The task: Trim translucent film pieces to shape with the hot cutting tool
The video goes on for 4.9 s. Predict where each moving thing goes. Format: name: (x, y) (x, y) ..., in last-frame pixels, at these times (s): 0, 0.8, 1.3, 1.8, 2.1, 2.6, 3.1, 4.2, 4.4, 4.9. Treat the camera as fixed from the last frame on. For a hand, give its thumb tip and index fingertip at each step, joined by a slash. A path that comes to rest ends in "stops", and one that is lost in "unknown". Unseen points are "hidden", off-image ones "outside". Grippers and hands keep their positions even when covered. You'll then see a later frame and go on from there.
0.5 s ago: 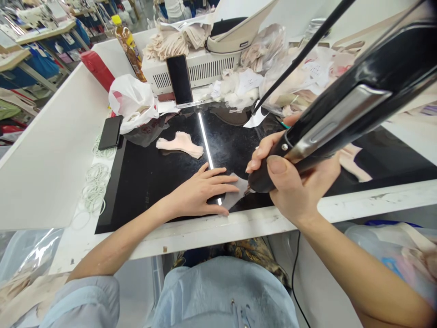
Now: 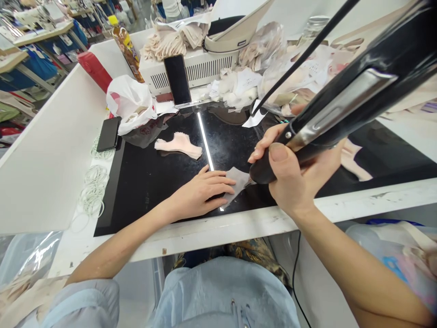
black hot cutting tool: (341, 105) (335, 108) (334, 125) (320, 124) (321, 129) (374, 111) (383, 101) (382, 103) (426, 93) (409, 98)
translucent film piece: (236, 184) (235, 182) (232, 183) (231, 184) (230, 186) (235, 187) (241, 184) stops
left hand: (227, 201)/(236, 196) (227, 203)/(239, 199) (227, 205)/(238, 195) (226, 208)/(240, 194) (226, 210)/(239, 194) (225, 215)/(235, 200) (238, 212)/(247, 192) (236, 209)/(246, 194) (236, 209)/(246, 194) (233, 199)/(243, 186)
right hand: (266, 146)/(303, 121) (258, 156)/(290, 130) (255, 172)/(281, 133) (245, 169)/(270, 133) (247, 180)/(270, 141) (286, 151)/(317, 117) (295, 146)/(325, 125) (302, 136)/(326, 126) (325, 130)/(355, 117) (321, 133)/(344, 121)

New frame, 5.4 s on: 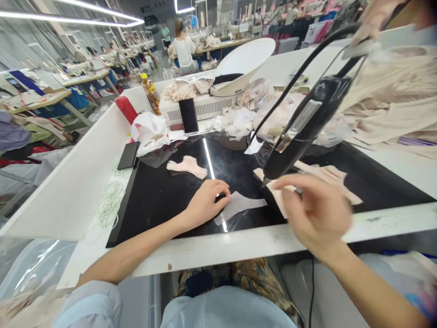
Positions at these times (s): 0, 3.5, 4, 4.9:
right hand: (271, 190)/(281, 177) (303, 203)/(294, 202) (292, 209)/(286, 206) (288, 204)/(281, 204)

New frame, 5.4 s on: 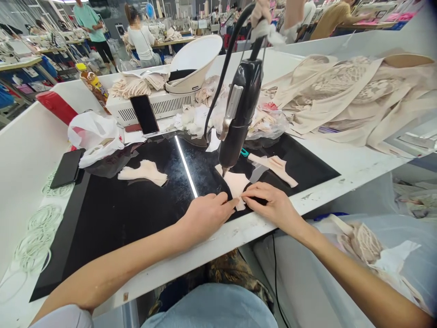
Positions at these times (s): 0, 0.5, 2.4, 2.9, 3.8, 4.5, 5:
translucent film piece: (237, 186) (238, 175) (186, 217) (185, 218) (180, 224) (192, 207) (189, 208)
left hand: (233, 211)/(237, 200) (232, 209)/(236, 202) (180, 203)/(177, 207) (180, 203)/(178, 206) (180, 202)/(180, 202) (182, 212)/(188, 206) (182, 215)/(191, 211)
right hand: (246, 197)/(240, 199) (246, 159)/(247, 163) unknown

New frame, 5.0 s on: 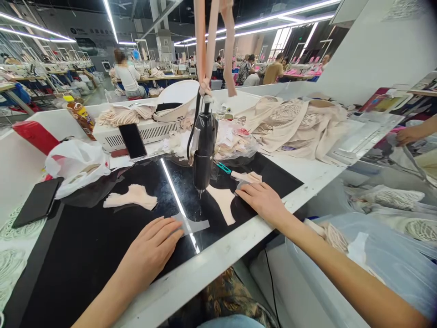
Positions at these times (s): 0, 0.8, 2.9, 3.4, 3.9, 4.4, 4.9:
translucent film piece: (242, 184) (258, 174) (183, 228) (182, 237) (180, 264) (183, 246) (180, 241)
left hand: (175, 238)/(184, 233) (178, 238)/(187, 233) (168, 211)/(161, 228) (167, 210)/(165, 223) (163, 247)/(164, 254) (164, 248)/(175, 253) (162, 220)/(180, 229)
right hand: (245, 193)/(237, 195) (264, 164)/(259, 165) (208, 224)/(220, 237) (199, 258)/(213, 264) (208, 218)/(197, 225) (193, 231)/(193, 236) (191, 229)/(194, 235)

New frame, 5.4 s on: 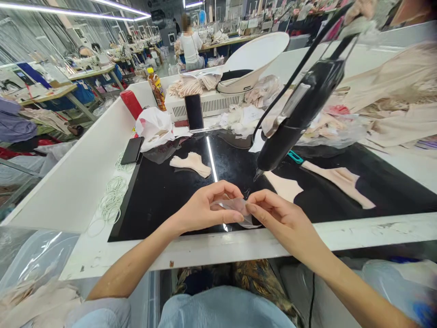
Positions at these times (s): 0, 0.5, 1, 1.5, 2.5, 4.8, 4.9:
black hot cutting tool: (299, 115) (299, 115) (299, 115) (299, 115) (299, 115) hidden (273, 136)
translucent film piece: (234, 192) (234, 192) (234, 192) (228, 195) (229, 197) (243, 213) (242, 213)
translucent film piece: (236, 210) (233, 205) (232, 200) (230, 201) (230, 202) (248, 214) (247, 214)
left hand: (244, 219)/(240, 201) (237, 193)/(232, 198) (227, 196)/(224, 191) (224, 199)/(218, 203) (224, 201)/(217, 205) (251, 232)/(237, 217) (251, 232)/(237, 218)
right hand: (247, 204)/(247, 210) (241, 211)/(243, 207) (243, 198)/(236, 197) (239, 201)/(236, 199) (239, 200)/(236, 199) unknown

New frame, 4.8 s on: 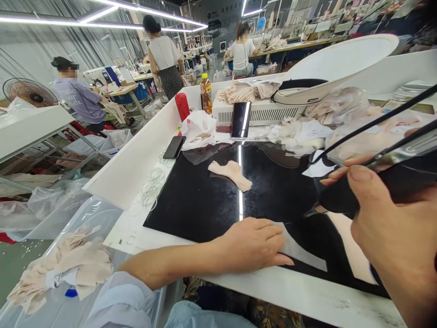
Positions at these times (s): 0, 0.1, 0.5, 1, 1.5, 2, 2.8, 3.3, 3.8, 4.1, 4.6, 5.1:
black hot cutting tool: hidden (384, 168) (416, 151) (402, 163) (389, 163) (373, 164) (387, 163) outside outside outside outside outside
translucent film piece: (292, 246) (291, 246) (292, 245) (294, 246) (295, 246) (295, 245) (295, 245) (290, 241) (293, 241) (293, 241) (291, 242) (286, 238)
translucent film piece: (292, 247) (291, 247) (291, 246) (294, 247) (295, 247) (294, 246) (294, 246) (289, 242) (291, 242) (292, 242) (290, 243) (285, 239)
left hand: (295, 271)/(275, 245) (295, 271)/(275, 246) (292, 265)/(280, 243) (292, 264)/(281, 241) (291, 262)/(282, 242) (292, 261)/(282, 241) (290, 262)/(283, 242) (286, 259)/(287, 242) (286, 260)/(287, 243) (286, 261)/(286, 244) (283, 261)/(286, 246) (269, 249)/(274, 232)

